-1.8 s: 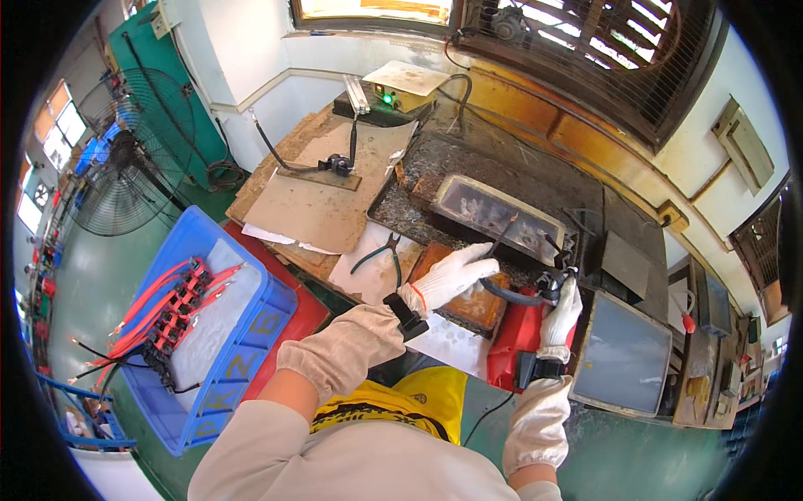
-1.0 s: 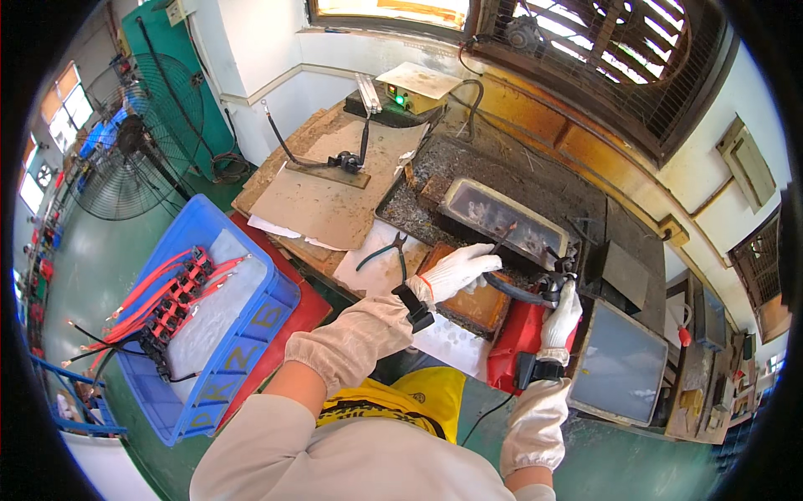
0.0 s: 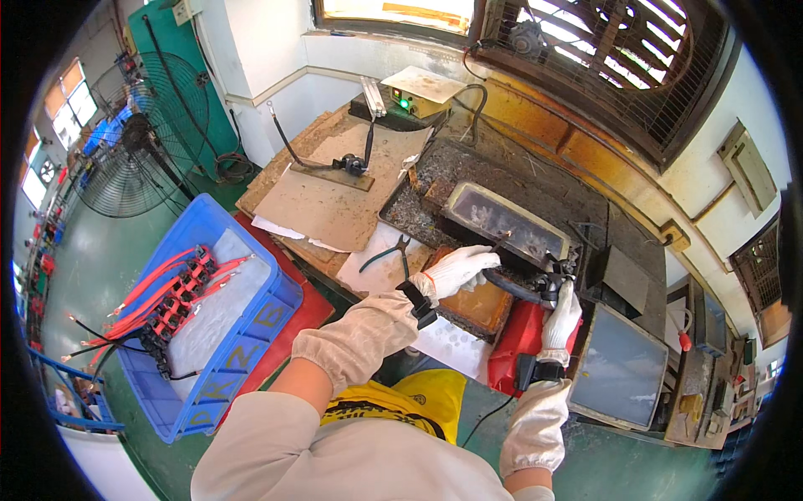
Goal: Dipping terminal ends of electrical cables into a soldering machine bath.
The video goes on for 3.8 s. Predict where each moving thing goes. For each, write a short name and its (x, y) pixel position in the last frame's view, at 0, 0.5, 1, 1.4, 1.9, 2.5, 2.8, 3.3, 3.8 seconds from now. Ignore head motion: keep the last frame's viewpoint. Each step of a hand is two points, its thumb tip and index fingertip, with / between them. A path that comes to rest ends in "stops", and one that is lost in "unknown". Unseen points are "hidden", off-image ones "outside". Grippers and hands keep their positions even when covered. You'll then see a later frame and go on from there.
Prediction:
left hand: (497, 258)/(492, 254) (498, 257)/(493, 253) (498, 256)/(493, 252) (498, 258)/(492, 252) (499, 258)/(493, 254) (503, 258)/(499, 256) (508, 259)/(502, 255) (512, 262)/(504, 254) (512, 266)/(504, 251)

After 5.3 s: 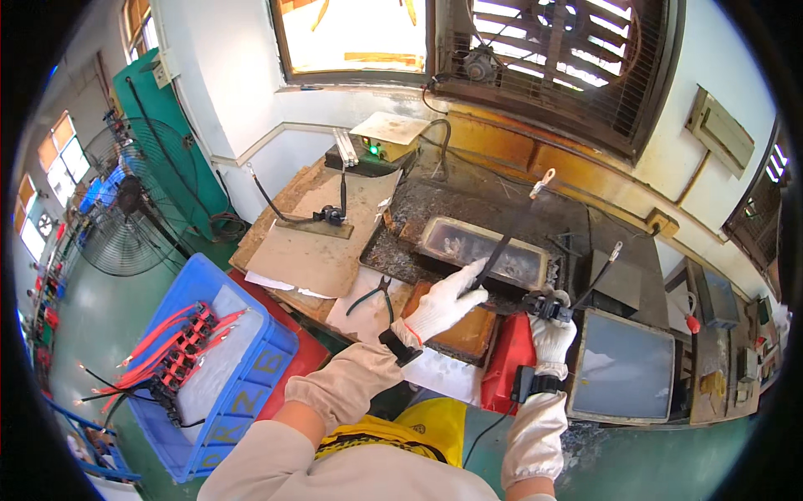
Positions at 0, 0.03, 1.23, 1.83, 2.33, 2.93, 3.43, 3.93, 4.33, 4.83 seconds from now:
black cable assembly with connector block: (547, 307) (548, 307) (539, 289) (366, 241) (366, 220) (360, 221) stops
left hand: (481, 294)/(480, 260) (482, 295)/(481, 261) (523, 286)/(515, 277) (358, 242)/(351, 240) (360, 221)/(354, 218) (356, 226)/(348, 219) (309, 305)/(301, 286) (256, 368)/(240, 363) (251, 367)/(233, 362) (252, 367)/(233, 362)
right hand: (558, 313)/(561, 292) (558, 311)/(561, 293) (564, 305)/(557, 277) (570, 305)/(558, 284) (576, 309)/(563, 289) (577, 306)/(562, 288) (564, 306)/(550, 295) (562, 340)/(548, 332) (561, 340)/(537, 345) (558, 344)/(537, 349)

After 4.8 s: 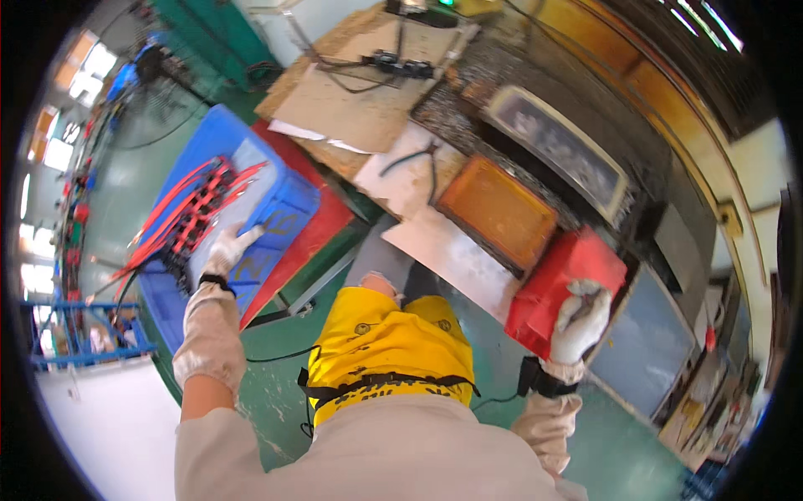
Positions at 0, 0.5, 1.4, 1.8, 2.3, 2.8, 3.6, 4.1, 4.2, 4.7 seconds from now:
black cable assembly with connector block: (182, 281) (182, 281) (182, 281) (182, 281) (182, 281) (182, 281) (182, 281) (182, 277) (181, 277) (143, 273)
left hand: (263, 230)/(245, 223) (258, 234)/(242, 226) (265, 239)/(262, 230) (270, 238)/(267, 229) (221, 205)/(235, 195) (183, 198)/(193, 190) (195, 237)/(197, 241) (167, 263)/(170, 263) (167, 263)/(172, 265) (120, 269)/(138, 267)
right hand: (607, 295)/(583, 287) (611, 296)/(583, 290) (617, 289)/(598, 278) (600, 286)/(612, 267) (622, 273)/(612, 260) (616, 271)/(612, 256) (611, 258)/(626, 238) (620, 283)/(633, 266) (624, 290)/(638, 274) (620, 286)/(639, 270)

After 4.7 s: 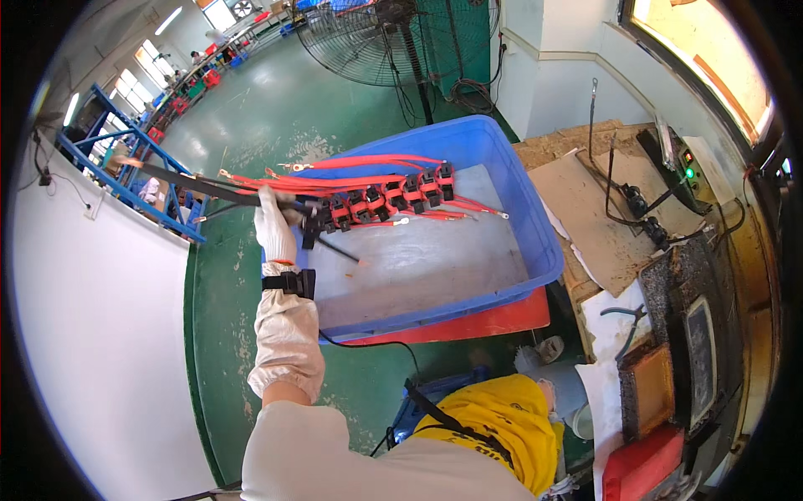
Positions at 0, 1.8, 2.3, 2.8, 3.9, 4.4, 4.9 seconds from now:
black cable assembly with connector block: (309, 227) (659, 478) (605, 479) (622, 470) (621, 460) (625, 466) (683, 428)
left hand: (265, 186)/(288, 200) (644, 355)/(651, 366) (613, 399)/(601, 415) (616, 415)/(618, 404) (613, 410)/(610, 401) (618, 418)/(614, 406) (661, 399)/(674, 363)
right hand: (681, 476)/(694, 470) (635, 470)/(644, 467) outside/(623, 470) (622, 480)/(636, 469) (625, 466)/(628, 457) (631, 474)/(629, 465) (686, 434)/(687, 420)

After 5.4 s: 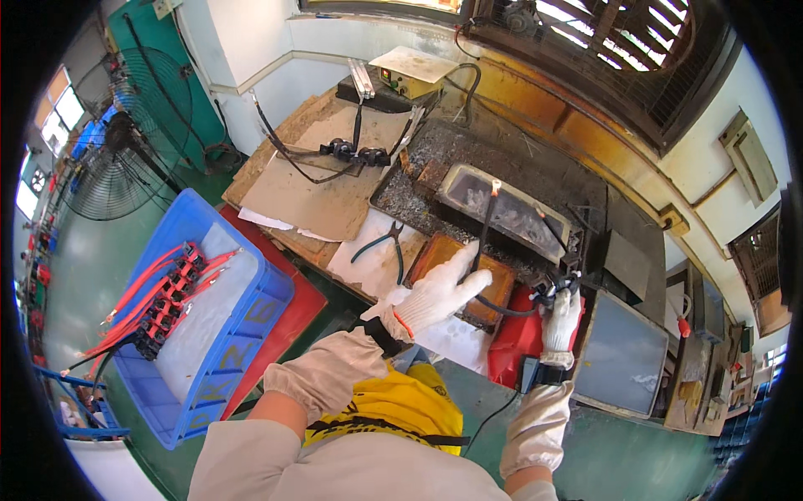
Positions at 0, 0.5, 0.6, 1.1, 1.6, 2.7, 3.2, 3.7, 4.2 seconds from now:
black cable assembly with connector block: (556, 291) (558, 281) (557, 280) (555, 274) stops
left hand: (485, 276)/(470, 243) (495, 254)/(481, 233) (495, 251)/(481, 232) (491, 244)/(479, 232) (492, 241)/(481, 231) (493, 235)/(486, 248) stops
right hand: (562, 286)/(558, 281) (566, 277)/(558, 280) (566, 276)/(558, 278) stops

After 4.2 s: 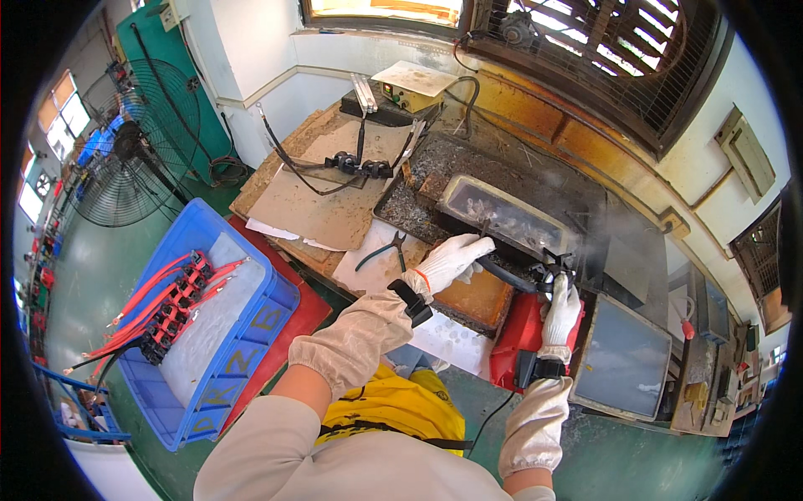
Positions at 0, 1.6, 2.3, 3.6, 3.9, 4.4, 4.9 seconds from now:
black cable assembly with connector block: (555, 276) (563, 280) (567, 302) (571, 326) (572, 324) (570, 309) (413, 210)
left hand: (491, 242)/(486, 256) (496, 245)/(493, 252) (494, 268)/(487, 259) (529, 272)/(533, 242) (560, 316)/(558, 296) (557, 303)/(551, 291) (400, 207)/(393, 201)
right hand: (565, 276)/(553, 287) (575, 279)/(564, 292) (577, 302)/(570, 307) (568, 328)/(579, 314) (569, 327)/(581, 313) (575, 330)/(580, 311) (581, 330)/(580, 313)

